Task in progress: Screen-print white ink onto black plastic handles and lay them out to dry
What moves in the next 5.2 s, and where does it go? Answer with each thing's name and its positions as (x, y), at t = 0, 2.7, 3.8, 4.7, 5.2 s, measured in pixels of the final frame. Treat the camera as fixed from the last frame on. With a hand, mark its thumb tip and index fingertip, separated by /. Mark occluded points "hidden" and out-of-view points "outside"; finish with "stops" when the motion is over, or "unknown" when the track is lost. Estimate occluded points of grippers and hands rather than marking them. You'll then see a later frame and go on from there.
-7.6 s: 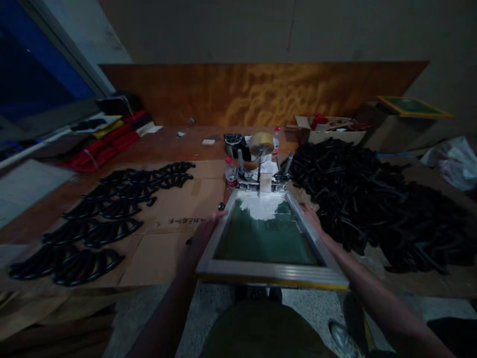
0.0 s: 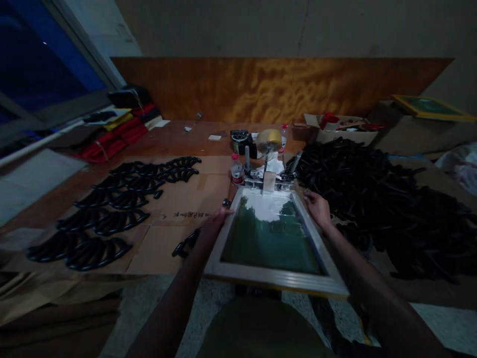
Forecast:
aluminium screen-printing frame with green mesh: (270, 237) (289, 188) (265, 241) (266, 241) (281, 189)
small wooden squeegee: (269, 181) (269, 181) (269, 196) (269, 188) (271, 171)
black plastic handle: hidden (299, 214) hidden hidden (269, 218)
left hand: (225, 208)/(232, 211) (182, 253)/(185, 266) (235, 233)/(233, 224) (230, 228)/(231, 221) (227, 186)/(232, 184)

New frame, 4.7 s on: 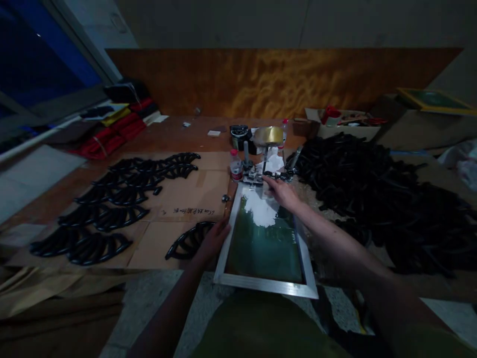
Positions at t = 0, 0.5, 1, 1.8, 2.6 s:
aluminium screen-printing frame with green mesh: (265, 237) (280, 185) (288, 184) stops
small wooden squeegee: (268, 184) (271, 168) stops
black plastic handle: hidden (268, 215) (214, 243) hidden hidden
fanned bunch of black plastic handles: (192, 240) (190, 240) (187, 240) (175, 234) (178, 229)
left hand: (229, 225)/(230, 218) (224, 182)/(231, 181) (197, 243)/(206, 245) (162, 247)/(165, 253) (188, 240)/(183, 235)
right hand: (270, 191)/(265, 179) (282, 216)/(278, 211) (215, 251)/(211, 242) (188, 240)/(194, 233) (188, 240)/(191, 237)

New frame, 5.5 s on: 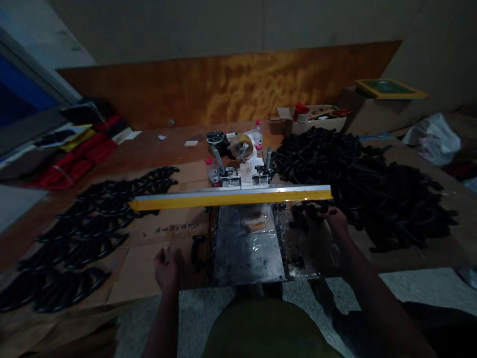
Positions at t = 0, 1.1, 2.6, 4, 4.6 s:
aluminium screen-printing frame with green mesh: (237, 196) (248, 241) (249, 241) (258, 188) (253, 231)
small wooden squeegee: (247, 176) (247, 176) (237, 194) (232, 180) (232, 180)
black plastic handle: (322, 212) hidden hidden (191, 244) (190, 245)
left hand: (176, 249)/(164, 250) (209, 233)/(211, 227) (211, 234)/(212, 226) (189, 252)/(188, 258) (191, 217)/(207, 217)
right hand: (318, 210)/(324, 210) (276, 196)/(274, 189) (244, 201)/(234, 192) (282, 221)/(277, 216) (275, 204)/(271, 203)

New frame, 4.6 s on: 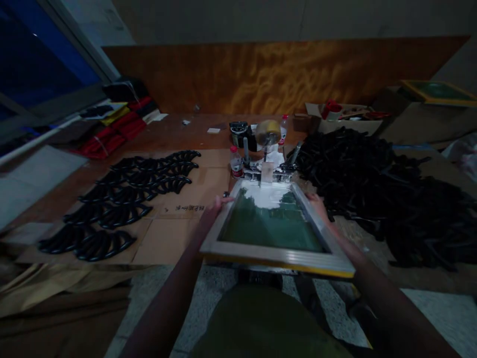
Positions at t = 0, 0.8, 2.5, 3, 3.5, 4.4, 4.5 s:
aluminium screen-printing frame with green mesh: (270, 223) (266, 230) (281, 180) (281, 180) (270, 226) (265, 231) (265, 230)
small wooden squeegee: (267, 172) (270, 216) (271, 166) (271, 166) (271, 166) (266, 204) (263, 206)
left hand: (220, 198)/(232, 201) (235, 224)/(233, 215) unknown
right hand: (297, 200)/(293, 198) (277, 217)/(270, 218) unknown

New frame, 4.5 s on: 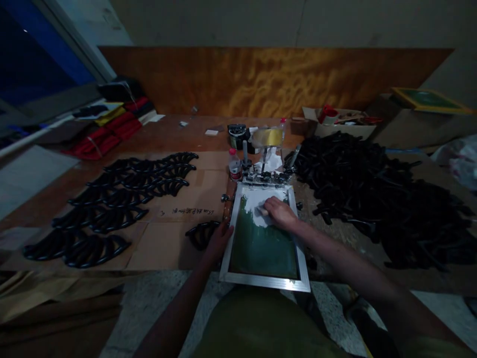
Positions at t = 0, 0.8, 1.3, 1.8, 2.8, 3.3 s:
aluminium screen-printing frame with green mesh: (265, 234) (279, 183) (275, 187) (275, 187) (268, 236) (264, 233)
small wooden squeegee: (265, 210) (273, 171) (273, 171) (273, 171) (273, 171) (276, 200)
black plastic handle: hidden (267, 214) (227, 226) (184, 239) stops
left hand: (234, 227)/(233, 219) (222, 178)/(230, 178) unknown
right hand: (270, 215)/(266, 216) (289, 203)/(288, 198) unknown

